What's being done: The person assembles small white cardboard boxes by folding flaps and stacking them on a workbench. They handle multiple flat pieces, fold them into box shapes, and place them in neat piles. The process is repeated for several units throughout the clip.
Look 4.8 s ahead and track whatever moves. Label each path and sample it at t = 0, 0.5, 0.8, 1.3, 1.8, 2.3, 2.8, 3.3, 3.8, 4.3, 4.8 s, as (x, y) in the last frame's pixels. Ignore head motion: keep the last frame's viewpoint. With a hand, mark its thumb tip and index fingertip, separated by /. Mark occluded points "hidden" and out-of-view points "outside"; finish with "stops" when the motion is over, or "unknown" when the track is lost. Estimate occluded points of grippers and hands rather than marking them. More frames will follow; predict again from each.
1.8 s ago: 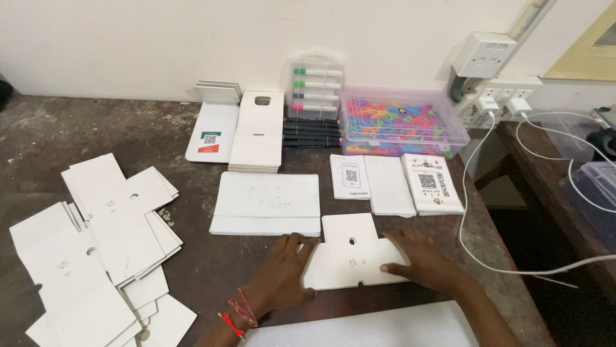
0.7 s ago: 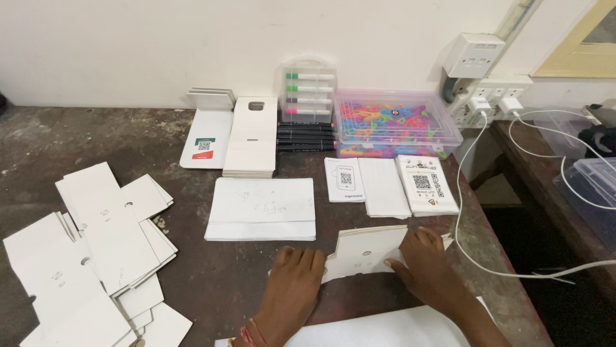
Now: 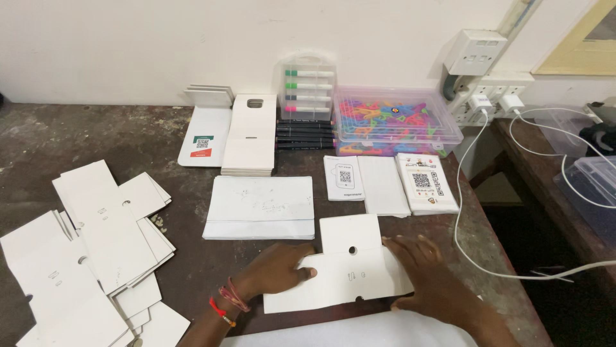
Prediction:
stack of white T-shaped cardboard blanks: (354, 270) (354, 262) (351, 258) (347, 254) (347, 256) (339, 265) stops
white T-shaped cardboard blank: (112, 210) (112, 210) (112, 210) (112, 210) (112, 210) (112, 210) (112, 210) (105, 208) (139, 202) (144, 213) (146, 216)
left hand: (314, 273)/(310, 264) (320, 291)/(311, 249) (310, 304)/(306, 246) (306, 295)/(303, 241) (308, 300)/(306, 239) (233, 255)/(219, 229) (155, 249)/(103, 232) (129, 244)/(86, 226) (134, 246)/(84, 235) (147, 280)/(115, 248) (124, 258)/(112, 244)
right hand: (391, 313)/(385, 239) (396, 299)/(382, 239) (392, 292)/(378, 233) (389, 288)/(372, 229) (388, 293)/(375, 229) (292, 284)/(281, 239) (163, 274)/(170, 241) (156, 267)/(160, 245) (173, 228)/(173, 217) (175, 251)/(175, 237) (183, 250)/(180, 239)

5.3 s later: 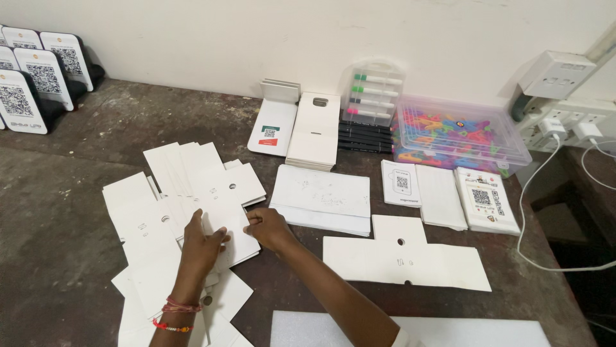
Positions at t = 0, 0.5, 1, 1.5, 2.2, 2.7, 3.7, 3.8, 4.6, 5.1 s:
white T-shaped cardboard blank: (219, 193) (234, 190) (336, 207) (394, 245) (403, 248) (415, 265) (410, 255) stops
left hand: (223, 228)/(200, 212) (224, 226)/(198, 196) (299, 207)/(295, 185) (350, 245)/(351, 239) (363, 247)/(362, 241) (374, 259)/(367, 254) (373, 289)/(364, 233) stops
right hand: (244, 231)/(245, 221) (267, 216)/(265, 209) (399, 215)/(388, 205) (449, 249)/(436, 236) (448, 259)/(449, 234) (452, 308)/(454, 240) (451, 291)/(439, 237) stops

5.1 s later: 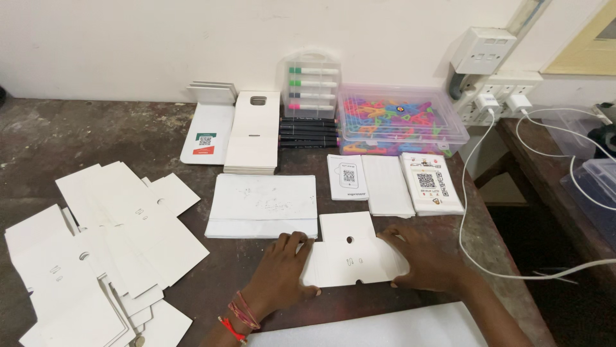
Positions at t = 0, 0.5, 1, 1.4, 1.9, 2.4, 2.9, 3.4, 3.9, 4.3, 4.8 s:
white T-shaped cardboard blank: (145, 209) (145, 209) (145, 209) (145, 209) (145, 209) (145, 209) (145, 209) (141, 209) (137, 209) (129, 211) (213, 185)
left hand: (316, 297)/(308, 243) (319, 298)/(306, 240) (318, 299)/(305, 241) (309, 299)/(297, 238) (299, 300)/(290, 235) (294, 299)/(284, 240) (241, 263)/(226, 233) (158, 257)/(142, 238) (148, 244)/(130, 239) (141, 239)/(134, 236) (228, 245)/(223, 224)
right hand: (394, 289)/(380, 234) (387, 290)/(378, 231) (387, 291)/(377, 232) (391, 290)/(382, 231) (393, 289)/(388, 228) (396, 288)/(388, 227) (305, 276)/(300, 224) (188, 277)/(194, 238) (173, 286)/(179, 243) (199, 256)/(206, 231) (254, 208)/(255, 207)

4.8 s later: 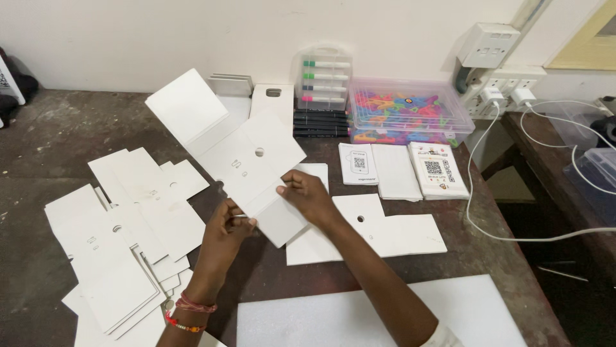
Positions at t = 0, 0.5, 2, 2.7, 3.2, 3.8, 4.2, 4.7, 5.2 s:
white T-shaped cardboard blank: (244, 163) (320, 189) (331, 205) (366, 226) (369, 233) stops
left hand: (254, 221)/(249, 203) (281, 213)/(277, 184) (289, 201)/(287, 199) (341, 262)/(323, 210) (337, 271)/(327, 217) (337, 272)/(326, 219) stops
right hand: (278, 188)/(278, 188) (355, 181)/(353, 176) (366, 238)/(368, 181) (405, 258)/(397, 199) (409, 263)/(398, 210) (409, 265)/(398, 213) (407, 264)/(397, 210) stops

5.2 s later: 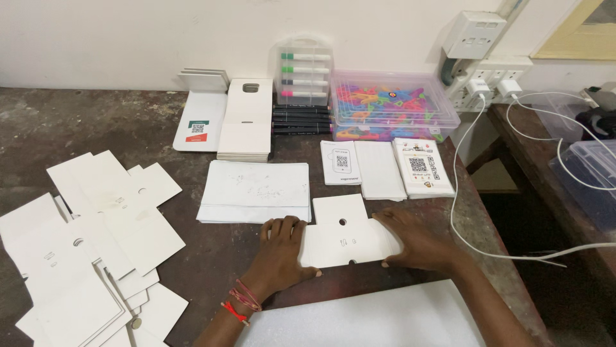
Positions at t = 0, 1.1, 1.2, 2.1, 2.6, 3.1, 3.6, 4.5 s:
bunch of white T-shaped cardboard blanks: (117, 202) (117, 202) (117, 202) (119, 193) (111, 172) (182, 156) (283, 178) (338, 219)
left hand: (318, 280)/(301, 225) (164, 229)/(132, 209) (149, 228)/(111, 210) (105, 204)/(58, 188) (82, 177)/(88, 177) (150, 165)/(167, 162) (246, 225)/(248, 213) (301, 228)/(303, 217)
right hand: (384, 269)/(376, 214) (208, 286)/(198, 248) (189, 286)/(180, 248) (157, 290)/(154, 246) (153, 269)/(152, 225) (220, 185)/(232, 180) (322, 175)/(326, 164) (371, 210)/(368, 195)

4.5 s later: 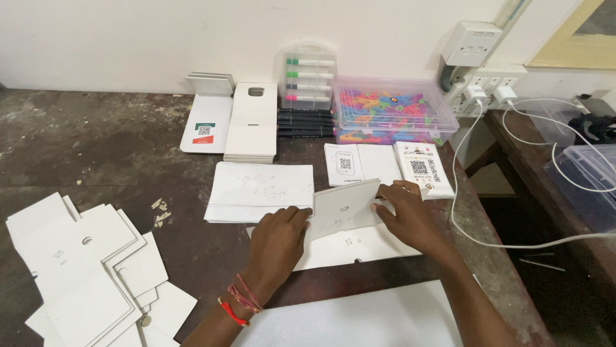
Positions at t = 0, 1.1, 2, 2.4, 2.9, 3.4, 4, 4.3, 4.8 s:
bunch of white T-shaped cardboard blanks: (343, 216) (351, 225) (353, 240) (355, 233) (352, 235) stops
left hand: (306, 225)/(308, 215) (321, 229)/(324, 223) (321, 223)/(319, 229) (337, 271)/(318, 222) (327, 276)/(313, 222) (325, 273)/(314, 221) (330, 271)/(313, 220) stops
right hand: (373, 208)/(370, 194) (383, 218)/(386, 204) (388, 282)/(382, 214) (393, 267)/(380, 209) (387, 265)/(375, 206) (384, 265)/(375, 210) stops

